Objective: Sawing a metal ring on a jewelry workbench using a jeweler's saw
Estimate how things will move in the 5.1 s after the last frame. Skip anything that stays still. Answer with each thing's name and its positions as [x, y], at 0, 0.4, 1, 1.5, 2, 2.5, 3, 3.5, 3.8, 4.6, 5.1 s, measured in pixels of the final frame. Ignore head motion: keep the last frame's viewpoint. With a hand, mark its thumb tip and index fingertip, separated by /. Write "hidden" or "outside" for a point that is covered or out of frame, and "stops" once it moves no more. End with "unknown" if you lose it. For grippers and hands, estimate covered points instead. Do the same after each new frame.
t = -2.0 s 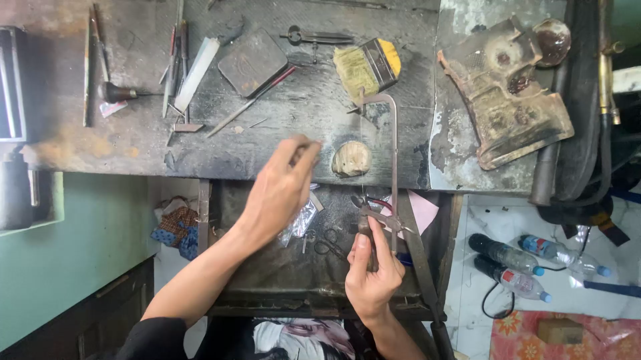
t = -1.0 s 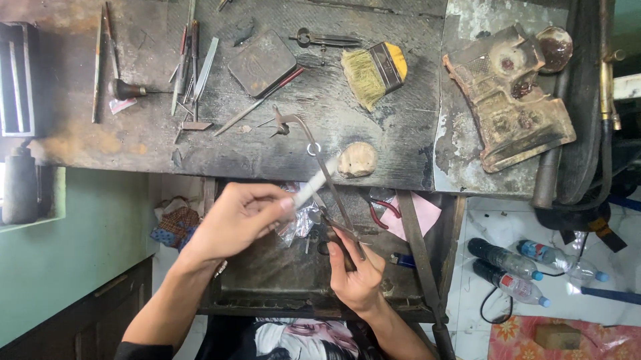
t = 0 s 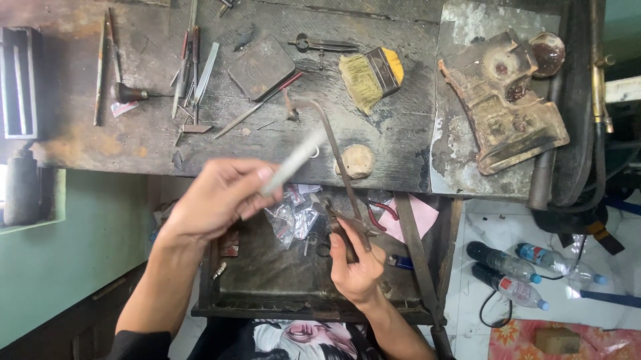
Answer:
jeweler's saw: [347, 180] [394, 179] [371, 183] [343, 179] [343, 185] [347, 192] [337, 163] [343, 179] [344, 183] [342, 173] [341, 169]
white wax stick: [294, 162] [209, 75] [227, 79] stops
silver metal ring: [314, 151] [314, 151] [336, 158] stops
left hand: [271, 176]/[288, 180] [216, 94]/[208, 80] [335, 162]/[335, 152] [329, 161]/[327, 159] stops
right hand: [334, 238]/[342, 222] [364, 241]/[374, 227] [357, 240]/[357, 230] [348, 224]/[354, 210] [349, 231]/[353, 216] [354, 241]/[359, 227] [345, 213]/[350, 201] [351, 233]/[354, 216] [352, 237]/[358, 223] [349, 220]/[353, 206] [350, 222]/[353, 202]

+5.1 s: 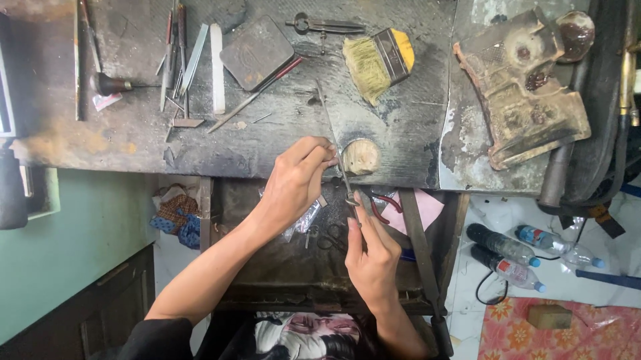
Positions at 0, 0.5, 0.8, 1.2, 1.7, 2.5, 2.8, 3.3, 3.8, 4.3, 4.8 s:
jeweler's saw: [343, 167] [343, 165] [340, 163] [339, 162] [349, 194] [344, 168] [350, 190] [380, 164] [353, 170] [345, 165] [344, 181]
right hand: [353, 222]/[356, 201] [351, 218]/[356, 200] [351, 219]/[355, 201] [349, 216]/[354, 196] [358, 247]/[362, 233] [352, 226]/[356, 207] [357, 245]/[358, 227] [372, 226]/[376, 205] [357, 226]/[364, 209] [350, 221]/[352, 204] [354, 235]/[356, 214]

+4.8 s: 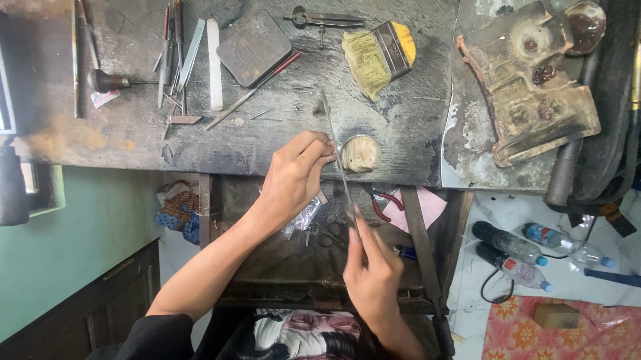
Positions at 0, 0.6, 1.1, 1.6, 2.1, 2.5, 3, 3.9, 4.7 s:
jeweler's saw: [344, 178] [343, 159] [349, 187] [344, 161] [348, 185] [366, 180] [400, 168] [367, 164] [357, 160]
right hand: [353, 232]/[355, 211] [349, 213]/[348, 193] [358, 247]/[361, 229] [350, 215]/[353, 196] [358, 244]/[360, 227] [363, 235]/[366, 218] [382, 234]/[390, 215] [365, 227]/[368, 209] [352, 217]/[354, 198]

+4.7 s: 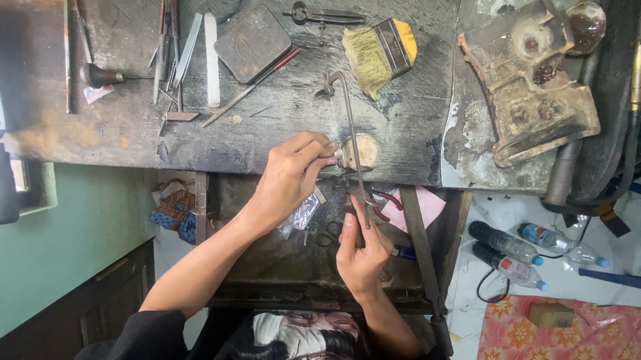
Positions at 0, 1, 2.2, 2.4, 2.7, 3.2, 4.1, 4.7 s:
jeweler's saw: [357, 160] [358, 165] [380, 165] [385, 164] [404, 164] [377, 164] [371, 163] [366, 192]
left hand: [331, 156]/[329, 159] [331, 153]/[326, 160] [331, 157]/[332, 158] [331, 160]/[337, 140] [332, 160]/[339, 142] [335, 158]/[327, 158] [335, 156]/[338, 154] [330, 154]/[331, 159]
right hand: [351, 218]/[353, 198] [345, 226]/[347, 204] [361, 230]/[368, 213] [365, 229]/[374, 211] [366, 234]/[380, 211] [349, 226]/[360, 205] [341, 219]/[346, 200] [333, 251]/[342, 227]

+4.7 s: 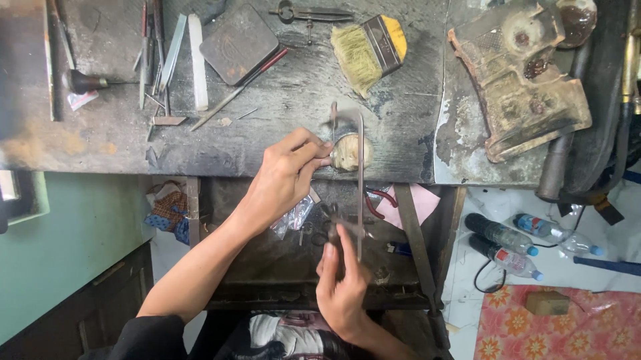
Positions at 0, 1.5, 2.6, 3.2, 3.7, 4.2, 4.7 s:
jeweler's saw: [361, 192] [364, 200] [364, 200] [360, 188] [364, 196] [363, 170] [363, 199]
right hand: [329, 252]/[337, 228] [333, 260]/[339, 236] [334, 259]/[341, 234] [330, 247]/[336, 222] [334, 253]/[340, 228] [333, 231]/[340, 205] [332, 260]/[340, 233]

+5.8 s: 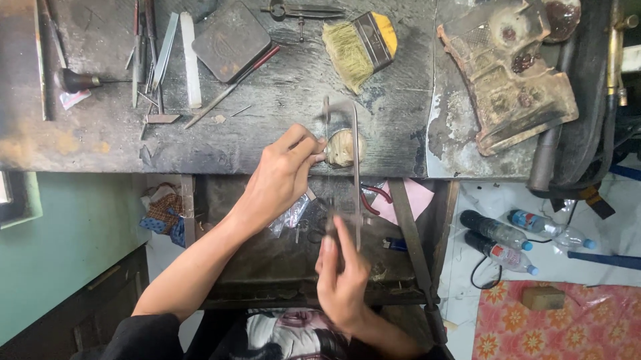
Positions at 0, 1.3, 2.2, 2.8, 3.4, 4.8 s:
jeweler's saw: [357, 186] [354, 184] [357, 163] [351, 193] [357, 188] [411, 120]
silver metal ring: [325, 149] [326, 149] [326, 149] [324, 149] [326, 148] [336, 172]
left hand: [317, 151]/[313, 159] [319, 149]/[312, 159] [318, 150]/[315, 158] [318, 150]/[317, 155] [320, 152]/[317, 156] [328, 177]/[334, 163]
right hand: [328, 245]/[334, 221] [320, 244]/[328, 218] [328, 223]/[335, 200] [320, 245]/[330, 221] [335, 252]/[343, 227] [342, 181]/[369, 152]

